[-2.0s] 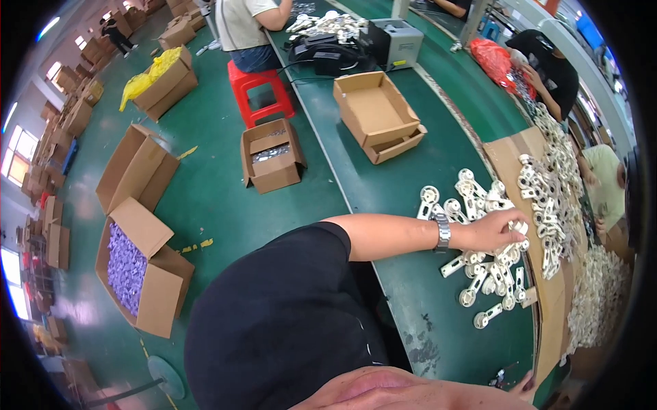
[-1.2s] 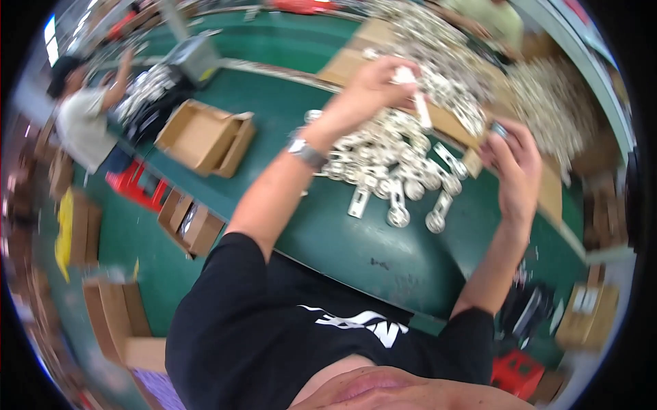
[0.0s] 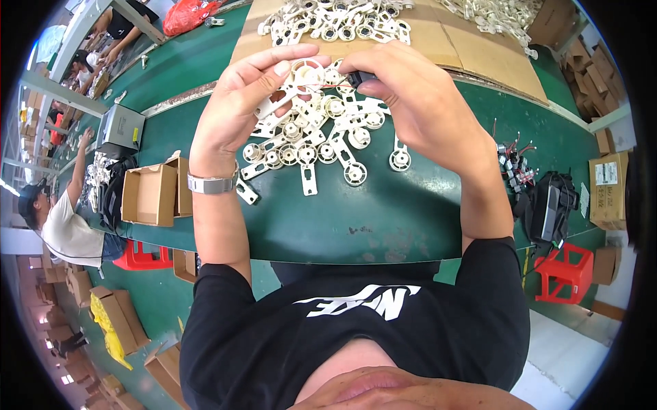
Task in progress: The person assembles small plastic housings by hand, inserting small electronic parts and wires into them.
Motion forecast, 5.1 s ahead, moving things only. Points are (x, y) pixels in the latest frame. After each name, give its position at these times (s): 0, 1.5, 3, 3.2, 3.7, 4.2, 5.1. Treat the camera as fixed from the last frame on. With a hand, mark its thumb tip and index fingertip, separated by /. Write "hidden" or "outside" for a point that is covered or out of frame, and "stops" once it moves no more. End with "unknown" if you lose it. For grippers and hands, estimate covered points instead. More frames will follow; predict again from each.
white plastic housing: (293, 84) (309, 85) (317, 63) (326, 61) (317, 60) (322, 58) (324, 57)
small black wired motor: (360, 79) hidden (356, 83) (355, 87) (358, 76) (360, 69) (358, 55)
left hand: (286, 63)/(314, 50) (314, 80)/(328, 65) (303, 65)/(310, 45) (312, 66)/(317, 45) (315, 63)/(323, 44) (323, 69)/(326, 41) (328, 69)/(330, 38)
right hand: (372, 88)/(350, 66) (345, 102)/(329, 85) (346, 94)/(341, 63) (348, 95)/(340, 67) (352, 85)/(347, 66) (352, 77)/(357, 53) (357, 64)/(356, 34)

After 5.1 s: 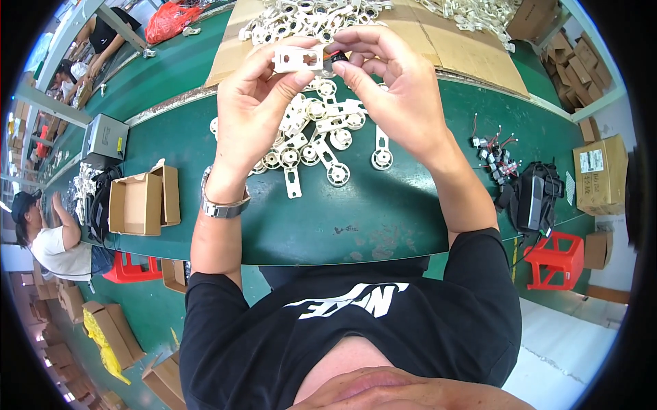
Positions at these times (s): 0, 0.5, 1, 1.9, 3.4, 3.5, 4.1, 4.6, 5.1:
white plastic housing: (305, 59) (292, 53) (299, 56) (302, 61) (303, 66) (308, 67) (350, 34) hidden hidden
left hand: (308, 72)/(310, 41) (287, 60)/(295, 34) (288, 66)/(295, 35) (224, 45)/(258, 46) (286, 64)/(287, 57) (292, 68)/(292, 59) (316, 80)/(298, 62) (326, 125)/(330, 108) (309, 112)/(319, 92)
right hand: (337, 66)/(336, 36) (337, 66)/(336, 19) (319, 85)/(316, 34) (324, 87)/(320, 41) (329, 63)/(308, 60) (331, 71)/(312, 65) (360, 29)/(354, 23) (378, 18)/(380, 8) (484, 143)/(485, 135)

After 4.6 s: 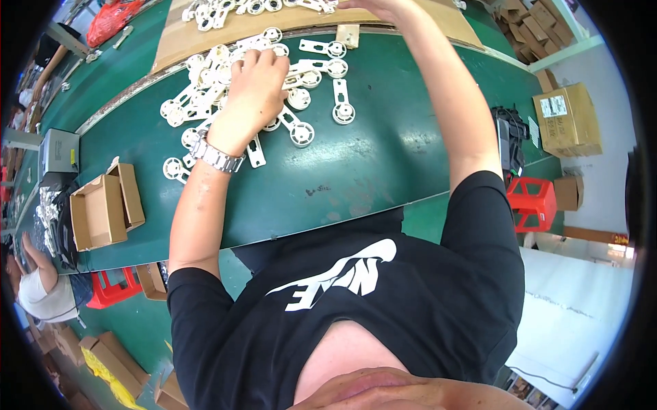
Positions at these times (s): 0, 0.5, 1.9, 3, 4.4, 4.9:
white plastic housing: hidden hidden (243, 21) (261, 19) (256, 17) (262, 16)
small black wired motor: hidden (448, 90) (299, 22) (299, 30) (285, 23) (292, 19)
left hand: (281, 88)/(284, 70) (262, 78)/(271, 57) (230, 22)/outside (271, 29)/(272, 5) (269, 26)/(264, 2) (268, 25)/outside
right hand: outside (445, 91)/(444, 84) (303, 33)/(298, 17) (302, 37)/(302, 18) (289, 33)/(289, 17) (292, 22)/(271, 0)

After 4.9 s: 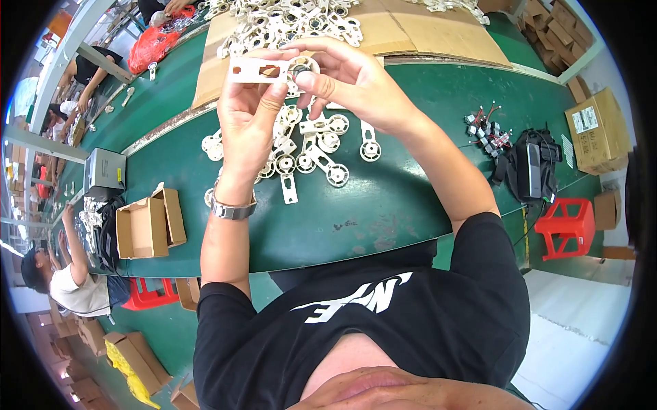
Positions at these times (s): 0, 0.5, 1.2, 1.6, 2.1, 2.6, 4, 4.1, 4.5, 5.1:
white plastic housing: (275, 72) (290, 68) (292, 74) (286, 73) (295, 64) (334, 35) hidden hidden hidden hidden
small black wired motor: (303, 72) (316, 67) (318, 74) (312, 74) (319, 63) hidden hidden hidden hidden hidden
white plastic housing: hidden hidden hidden hidden hidden hidden (313, 83) (308, 80) (294, 75) (309, 89)
small black wired motor: hidden hidden hidden hidden hidden hidden (462, 51) (418, 51) (339, 74) (343, 58)
left hand: (282, 80)/(272, 53) (272, 72)/(272, 61) (270, 73)/(280, 70) (264, 72)/(274, 69) (268, 68)/(278, 65) (311, 134)/(315, 119) (295, 94)/(300, 74) (292, 93)/(296, 72) (278, 90)/(281, 68) (287, 98)/(298, 80)
right hand: (301, 78)/(283, 53) (311, 78)/(305, 56) (308, 70)/(291, 64) (306, 77)/(287, 63) (306, 71)/(300, 58) (337, 16)/(339, 26) (450, 62)/(454, 49) (408, 60)/(409, 42) (332, 91)/(320, 69) (337, 72)/(328, 54)

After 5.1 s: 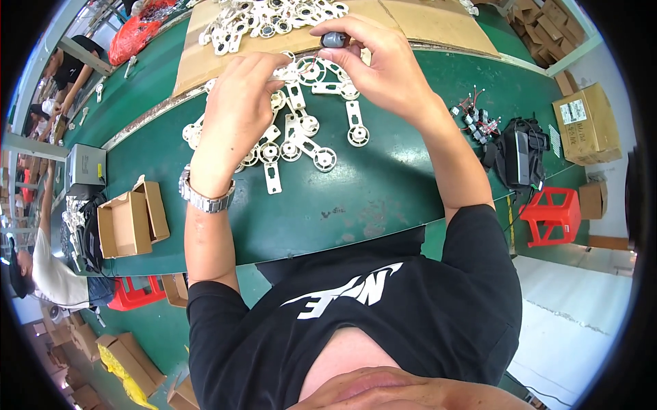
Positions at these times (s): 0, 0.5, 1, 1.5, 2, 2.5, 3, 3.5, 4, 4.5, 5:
white plastic housing: (296, 72) (291, 69) (294, 74) (291, 73) (295, 69) (302, 70) (300, 69) (297, 70) (296, 68) (299, 70) (309, 37)
small black wired motor: (334, 40) (317, 58) (315, 73) (310, 69) (312, 68) (316, 69) (315, 67) (312, 67) (310, 66) (314, 68) hidden
left hand: (273, 82)/(284, 62) (274, 83)/(281, 61) (279, 89)/(285, 68) (274, 86)/(281, 66) (270, 83)/(284, 58) (274, 90)/(296, 59) (270, 87)/(289, 59) (274, 85)/(288, 58) (270, 83)/(288, 56) (267, 90)/(292, 57) (274, 72)/(263, 62)
right hand: (326, 55)/(318, 35) (317, 69)/(304, 47) (317, 79)/(312, 65) (312, 79)/(307, 65) (304, 79)/(298, 59) (304, 73)/(297, 61) (304, 79)/(300, 58) (303, 75)/(295, 71) (302, 76)/(296, 65) (305, 63)/(291, 67) (316, 31)/(316, 37)

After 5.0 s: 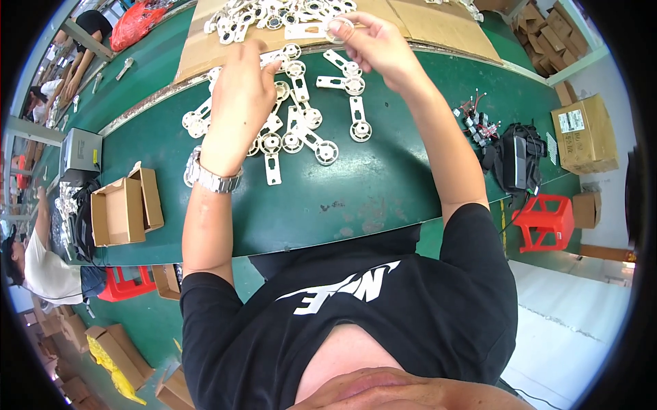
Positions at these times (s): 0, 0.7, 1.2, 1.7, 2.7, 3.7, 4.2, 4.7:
white plastic housing: hidden hidden (293, 53) (315, 52) (303, 44) (297, 46) (295, 49) (311, 62)
small black wired motor: hidden (453, 112) (457, 109) (440, 50) (301, 107) (355, 30) (327, 37) (331, 51)
left hand: (282, 62)/(272, 51) (297, 95)/(277, 92) (293, 69)/(280, 59) (286, 67)/(293, 48) (276, 59)/(281, 43) (265, 58)/(276, 39) (276, 62)/(285, 43) (285, 74)/(293, 54)
right hand: (327, 24)/(326, 30) (422, 39)/(419, 35) (459, 109)/(458, 99) (432, 51)/(438, 45) (312, 106)/(300, 104) (340, 40)/(342, 30) (324, 46)/(320, 33) (332, 59)/(327, 43)

